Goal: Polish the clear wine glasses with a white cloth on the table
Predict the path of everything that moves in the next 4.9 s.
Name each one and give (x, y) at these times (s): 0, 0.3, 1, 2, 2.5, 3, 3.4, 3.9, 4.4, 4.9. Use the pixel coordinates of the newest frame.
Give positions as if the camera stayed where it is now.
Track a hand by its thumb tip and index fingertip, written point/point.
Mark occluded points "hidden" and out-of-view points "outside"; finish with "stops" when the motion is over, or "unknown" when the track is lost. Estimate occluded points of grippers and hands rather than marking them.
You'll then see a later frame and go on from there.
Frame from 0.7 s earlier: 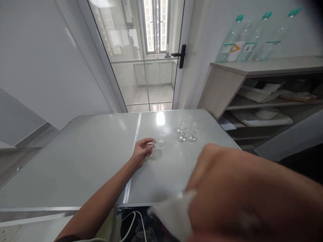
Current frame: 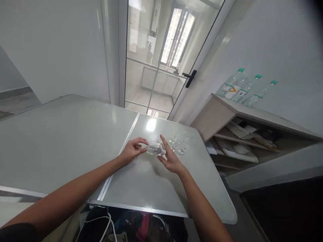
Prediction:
white cloth: (161, 149) (160, 153) (158, 153) (158, 155) (169, 148) (159, 149) (171, 141) (159, 162) (163, 167) (168, 141)
clear wine glass: (153, 149) (154, 152) (152, 152) (150, 152) (158, 147) (156, 147) (158, 142) (156, 160) (161, 156) (162, 149)
left hand: (148, 150)/(148, 146) (150, 151)/(150, 149) (144, 142)/(143, 147) (141, 140)/(136, 146) (151, 149)/(147, 154) (152, 150)/(147, 157) (150, 146)/(145, 154) (151, 160)/(150, 163) (150, 154)/(148, 157) (153, 153)/(147, 160)
right hand: (159, 156)/(162, 136) (157, 159)/(155, 143) (159, 160)/(148, 150) (153, 160)/(154, 143) (165, 149)/(167, 143) (165, 154)/(165, 146) (163, 157)/(159, 146) (156, 157)/(154, 157) (165, 148)/(157, 147) (161, 154)/(159, 145)

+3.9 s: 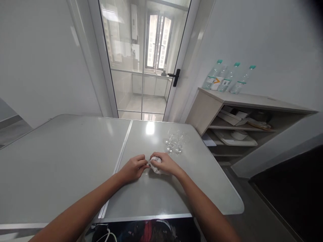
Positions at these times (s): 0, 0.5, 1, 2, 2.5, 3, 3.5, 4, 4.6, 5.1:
white cloth: (156, 165) (159, 170) (161, 144) (150, 162) (149, 161) (145, 172) (146, 170) (149, 169) (149, 171) (149, 168)
clear wine glass: (153, 164) (156, 160) (156, 152) (152, 155) (155, 147) (142, 154) (141, 154) stops
left hand: (148, 165)/(148, 169) (145, 159)/(145, 162) (149, 158)/(144, 166) (148, 155)/(146, 162) (152, 160)/(156, 155) (145, 153)/(145, 146) (146, 156)/(144, 147) (146, 154)/(143, 145) (146, 156)/(142, 146) (143, 155)/(141, 144)
right hand: (153, 162)/(151, 161) (159, 151)/(151, 151) (156, 157)/(152, 148) (159, 150)/(152, 145) (152, 153)/(152, 147) (144, 162)/(145, 153) (145, 162)/(149, 161) (147, 162)/(150, 160) (144, 162)/(150, 161) (148, 160)/(152, 160)

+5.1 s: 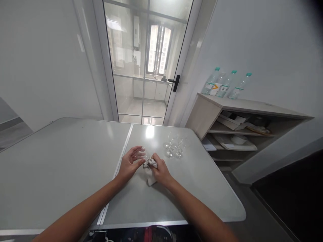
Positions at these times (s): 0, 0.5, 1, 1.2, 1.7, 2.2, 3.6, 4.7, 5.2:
white cloth: (150, 172) (154, 160) (159, 172) (155, 166) (157, 168) (155, 172) (162, 172) (162, 178) (157, 184)
clear wine glass: (140, 158) (139, 159) (149, 173) (151, 177) (151, 174) (146, 171) (140, 155) (163, 142) (163, 144)
left hand: (144, 160)/(141, 148) (144, 168)/(139, 150) (148, 178)/(152, 165) (148, 180)/(154, 170) (147, 178)/(155, 169) (147, 175)/(151, 163) (145, 158)/(142, 145) (141, 168)/(145, 171) (138, 168)/(138, 171)
right hand: (148, 165)/(152, 164) (158, 152)/(159, 152) (152, 160)/(159, 159) (153, 159)/(155, 159) (154, 160)/(157, 154) (153, 161)/(157, 155) (147, 180)/(140, 170) (161, 167)/(159, 157) (152, 171)/(149, 169)

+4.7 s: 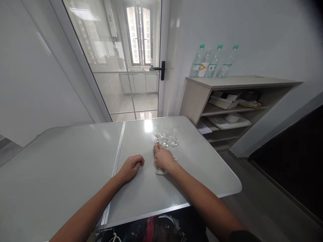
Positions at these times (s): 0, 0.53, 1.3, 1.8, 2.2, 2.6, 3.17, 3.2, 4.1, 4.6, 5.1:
white cloth: (161, 169) (156, 176) (157, 180) (157, 179) (153, 179) stops
clear wine glass: (157, 134) (158, 136) (158, 136) (158, 136) (158, 136) (158, 136) (158, 136) (158, 136) (155, 138) (134, 140) (96, 150)
bunch of clear wine glasses: (170, 136) (170, 136) (170, 136) (170, 136) (170, 136) (170, 136) (170, 136) (170, 136) (165, 138) (145, 136) (108, 142)
left hand: (137, 164)/(142, 166) (135, 165)/(136, 168) (137, 164)/(139, 169) (137, 161)/(141, 163) (142, 148)/(146, 146) (167, 130)/(174, 126) (169, 132)/(176, 127) (169, 132)/(177, 127) (160, 130)/(169, 133) (141, 131)/(148, 130) (101, 139)/(108, 136)
right hand: (158, 159)/(155, 150) (149, 165)/(146, 163) (148, 173)/(145, 174) (146, 172)/(143, 172) (142, 170)/(140, 170) (142, 169)/(140, 169) (142, 169)/(139, 169) (142, 169)/(139, 169) (143, 170)/(140, 170) stops

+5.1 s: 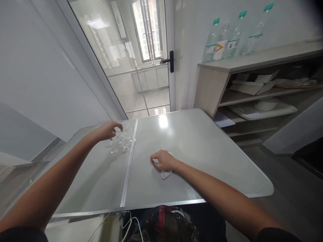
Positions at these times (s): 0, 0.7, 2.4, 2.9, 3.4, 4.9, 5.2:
white cloth: (166, 173) (166, 174) hidden hidden (169, 164) (175, 150) (175, 144)
bunch of clear wine glasses: (123, 138) (114, 145) stops
left hand: (116, 136)/(122, 133) (107, 144)/(113, 139) unknown

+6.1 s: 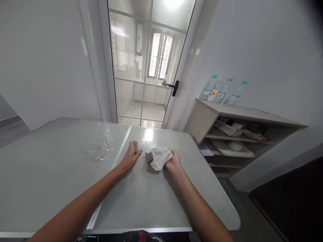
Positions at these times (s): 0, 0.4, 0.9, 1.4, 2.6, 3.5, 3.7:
clear wine glass: (139, 146) (148, 156) (151, 158) (151, 159) (150, 157) (151, 158) (153, 156)
left hand: (142, 149)/(139, 143) (147, 161)/(147, 151) (153, 165)/(151, 155) (152, 166)/(149, 154) (151, 162)/(142, 164) (149, 162)/(141, 166) (150, 161)/(140, 165)
right hand: (170, 145)/(168, 147) (153, 157)/(156, 143) (163, 149)/(157, 148) (156, 155)/(151, 148) (159, 151)/(152, 150) (156, 153)/(151, 151) (163, 147)/(157, 149)

